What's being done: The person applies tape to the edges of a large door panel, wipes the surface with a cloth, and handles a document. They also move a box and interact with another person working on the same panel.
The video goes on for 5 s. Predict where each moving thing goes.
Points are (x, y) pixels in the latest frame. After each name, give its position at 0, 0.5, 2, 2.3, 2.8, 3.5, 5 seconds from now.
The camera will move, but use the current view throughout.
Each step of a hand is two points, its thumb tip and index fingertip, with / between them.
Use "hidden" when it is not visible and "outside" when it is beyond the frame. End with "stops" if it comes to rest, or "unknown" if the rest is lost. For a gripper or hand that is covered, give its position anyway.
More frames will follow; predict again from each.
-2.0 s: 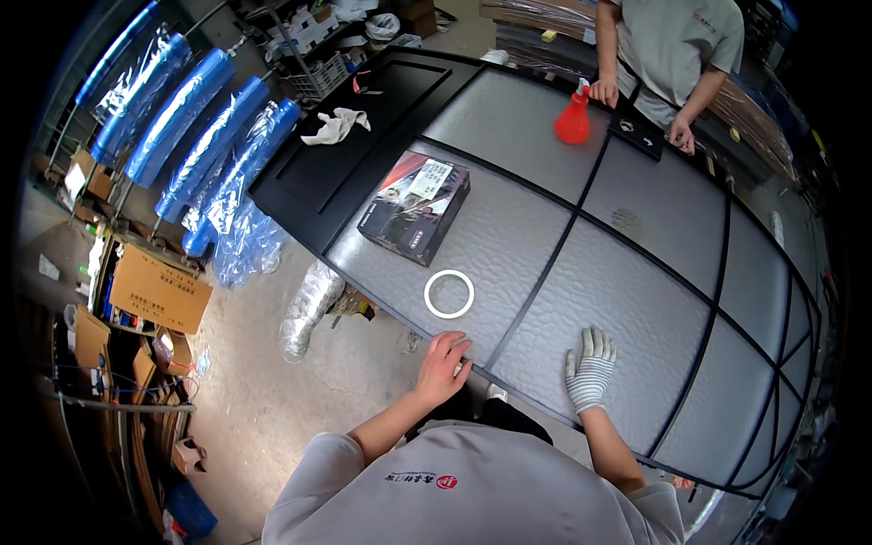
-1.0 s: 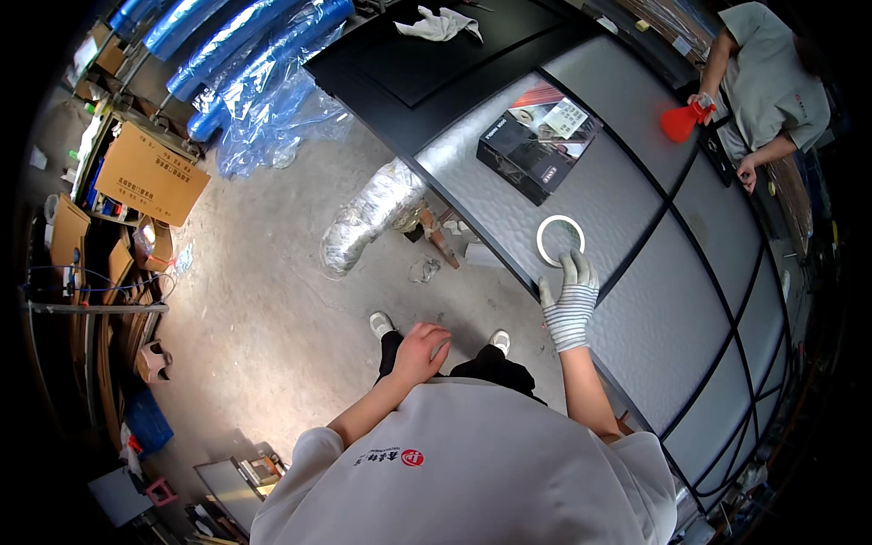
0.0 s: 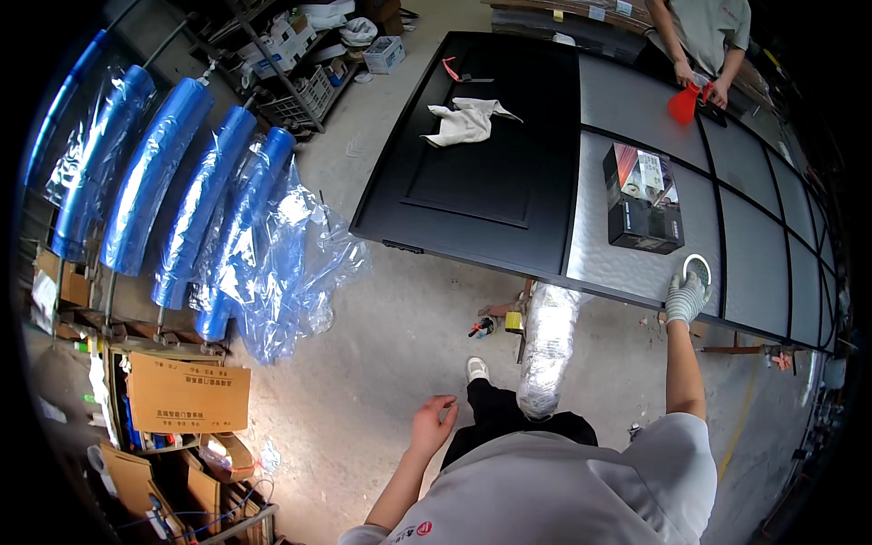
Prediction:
white tape roll: (696, 271) (710, 278) (413, 144) (391, 64) (371, 28) outside outside
black printed box: (643, 199) (643, 199) (379, 147) (337, 107) (341, 70) (411, 24) outside
left hand: (457, 407)/(455, 398) (519, 289)/(513, 263) (346, 163)/(356, 177) (311, 127)/(319, 137) (327, 79)/(339, 93) (406, 25)/(415, 31) outside
right hand: (679, 277)/(691, 275) (694, 273)/(701, 275) (451, 210)/(465, 211) (435, 121)/(450, 126) (388, 80)/(400, 83) (444, 29)/(450, 33) (469, 9)/(477, 7)

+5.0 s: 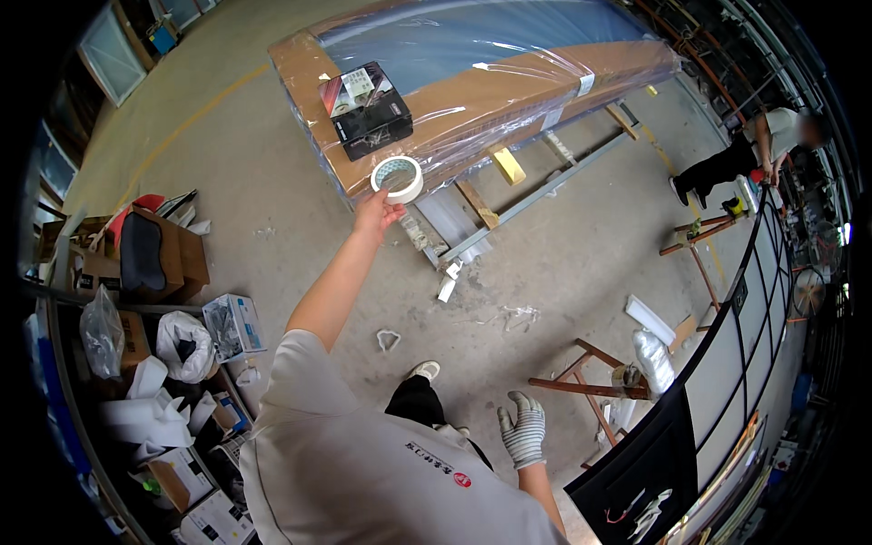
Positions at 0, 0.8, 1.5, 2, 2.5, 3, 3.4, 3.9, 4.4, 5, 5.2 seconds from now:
white tape roll: (396, 178) (345, 161) (360, 166) stops
metal blade with red ribbon: (625, 512) (625, 512) (629, 499) (624, 501) outside (645, 535) (671, 502) (671, 495) hidden hidden hidden
white cloth: (650, 516) (650, 516) (650, 516) (650, 516) (650, 516) (647, 508) (647, 509) (648, 512) (645, 512) (557, 538) (549, 527)
black door panel with glass panes: (722, 409) (722, 409) (722, 409) (722, 409) (722, 409) (722, 409) (722, 409) (722, 409) (722, 409) (726, 461) (718, 425)
left hand: (384, 187)/(390, 190) (345, 182)/(337, 185) (584, 450)/(587, 445) (615, 486)/(616, 482) (636, 517)/(644, 513) (625, 521)/(640, 512) (623, 523)/(639, 513) (628, 520)/(641, 516) (630, 519)/(639, 517) (569, 524)/(551, 522) (574, 503)/(556, 487)
right hand: (503, 411)/(513, 396) (501, 437)/(509, 428) (627, 500)/(630, 498) (624, 499)/(623, 499) outside (648, 532)/(648, 528) (677, 496)/(676, 493) (671, 496)/(674, 490) (659, 496)/(661, 493) outside outside/(617, 543)

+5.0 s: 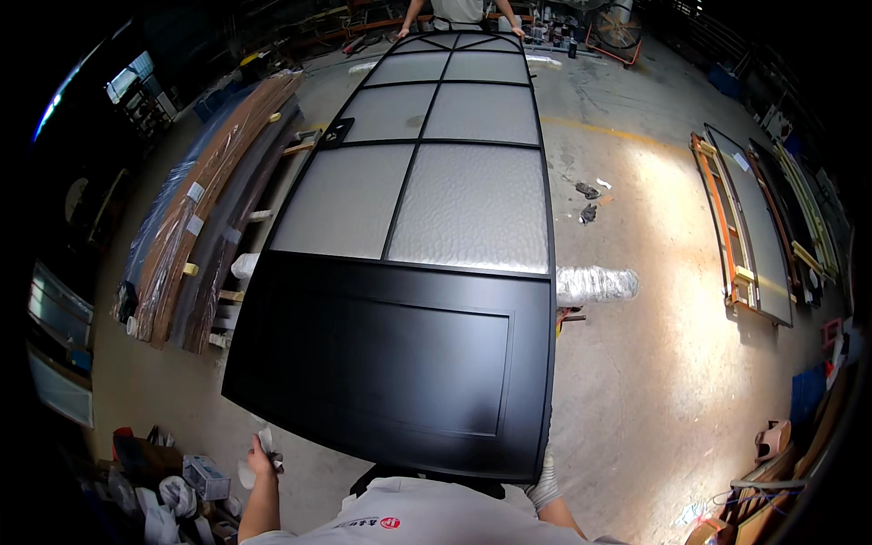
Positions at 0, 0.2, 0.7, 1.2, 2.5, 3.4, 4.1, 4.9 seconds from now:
white cloth: (264, 452) (342, 465) (352, 464) (365, 463) (147, 405) (123, 409) hidden hidden
black door panel with glass panes: (399, 211) (391, 206) (379, 217) (393, 209) (274, 177) (241, 163) (235, 207) (258, 210)
left hand: (257, 431)/(267, 442) (283, 416)/(305, 417) (283, 406)/(308, 399) (324, 432)/(360, 429) (153, 402)/(159, 389) (52, 345)/(56, 325) (168, 356)/(178, 351) (224, 375)/(232, 373)
right hand: (553, 445)/(522, 444) (553, 434)/(524, 437) (574, 442)/(549, 438) (689, 449)/(651, 444) unknown

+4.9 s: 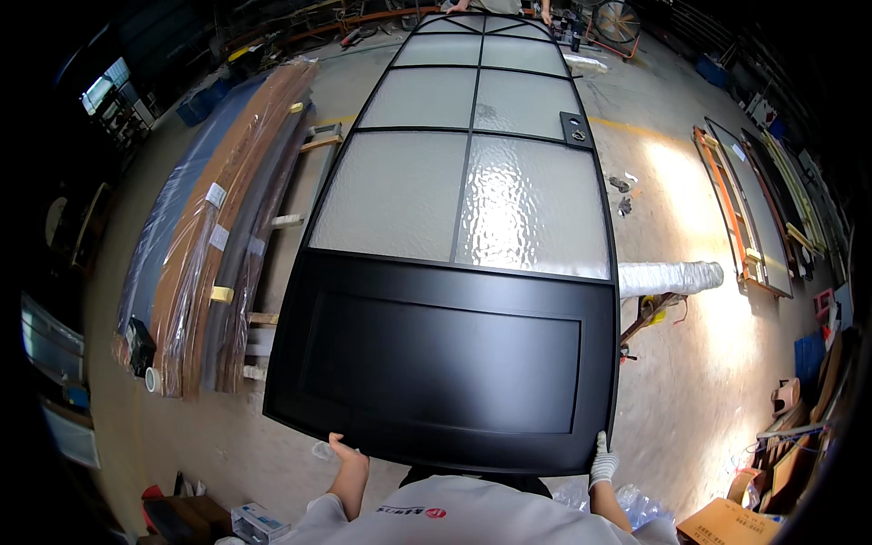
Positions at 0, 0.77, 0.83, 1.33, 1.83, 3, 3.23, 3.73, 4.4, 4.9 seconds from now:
white cloth: hidden (374, 471) (366, 474) (408, 510) stops
black door panel with glass panes: (461, 211) (457, 213) (453, 214) (457, 192) stops
left hand: (341, 434)/(344, 427) (384, 462)/(381, 469) (373, 452)/(376, 465) (397, 472)/(334, 427) unknown
right hand: (601, 432)/(598, 443) (621, 412)/(627, 424) (621, 409)/(628, 421) (622, 402)/(627, 411) (613, 391)/(618, 398) unknown

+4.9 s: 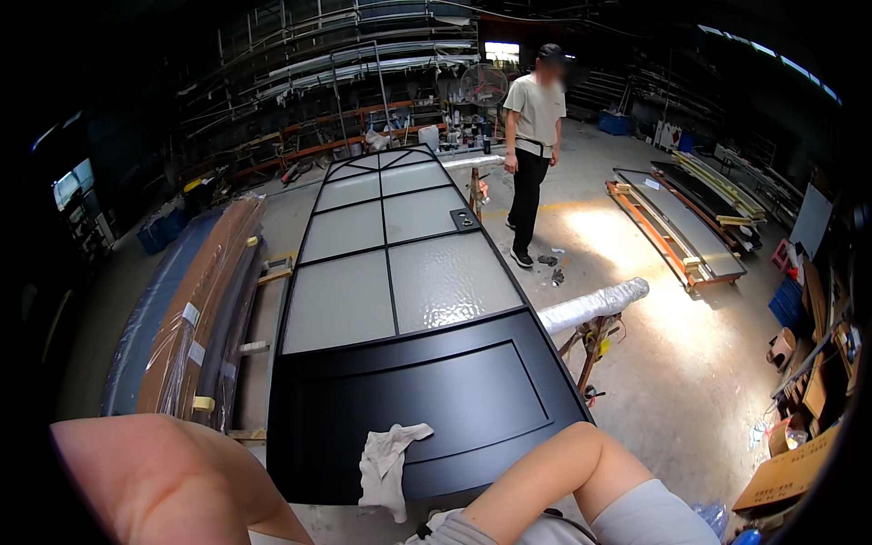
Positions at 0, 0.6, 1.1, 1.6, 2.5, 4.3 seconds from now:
white cloth: (388, 463) (388, 463) (387, 458) (419, 433) hidden hidden
right hand: outside (492, 487)/(490, 486) (481, 513)/(482, 510) (570, 542)/(568, 539) (754, 513)/(759, 510) unknown

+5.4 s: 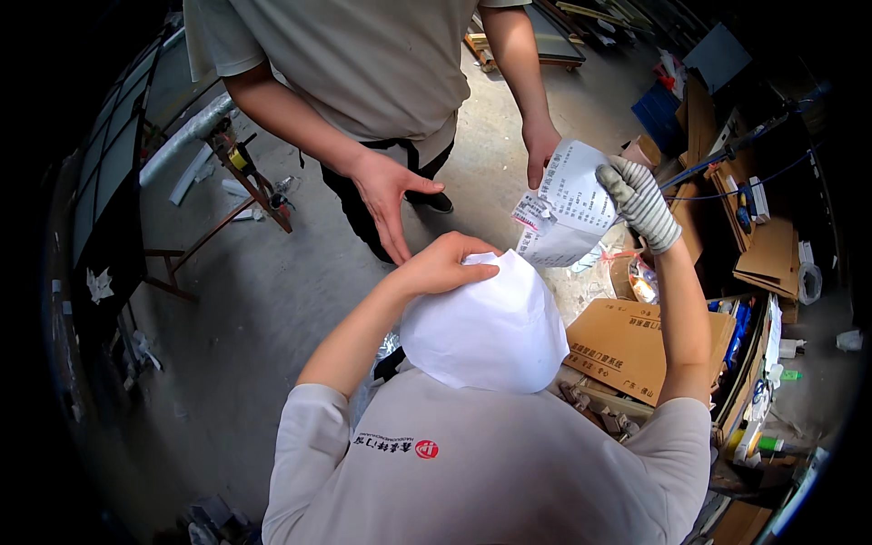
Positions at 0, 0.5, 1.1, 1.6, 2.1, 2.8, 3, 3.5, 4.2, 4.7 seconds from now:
large white printed sheet: (484, 324) (437, 311) (367, 369) (233, 325) (177, 376) (107, 345) (101, 336) (94, 310) stops
small printed label card: (568, 204) (494, 184) (426, 149) (225, 90) (225, 90) hidden hidden hidden hidden hidden
left hand: (495, 267)/(494, 266) (369, 288)/(367, 287) (312, 351)/(311, 353) (196, 348)/(200, 346) (160, 386)/(163, 378) (106, 351)/(108, 346) (92, 350)/(98, 344) (94, 375)/(98, 374) (89, 338)/(93, 337) (92, 333)/(95, 332)
right hand: (596, 170)/(590, 174) (529, 134)/(520, 143) (463, 100)/(455, 107) (291, 201)/(291, 185) (221, 354)/(180, 348) (114, 337)/(105, 318) (107, 304)/(111, 300) (92, 291)/(98, 287) (86, 289)/(95, 288) (112, 281)/(110, 276)

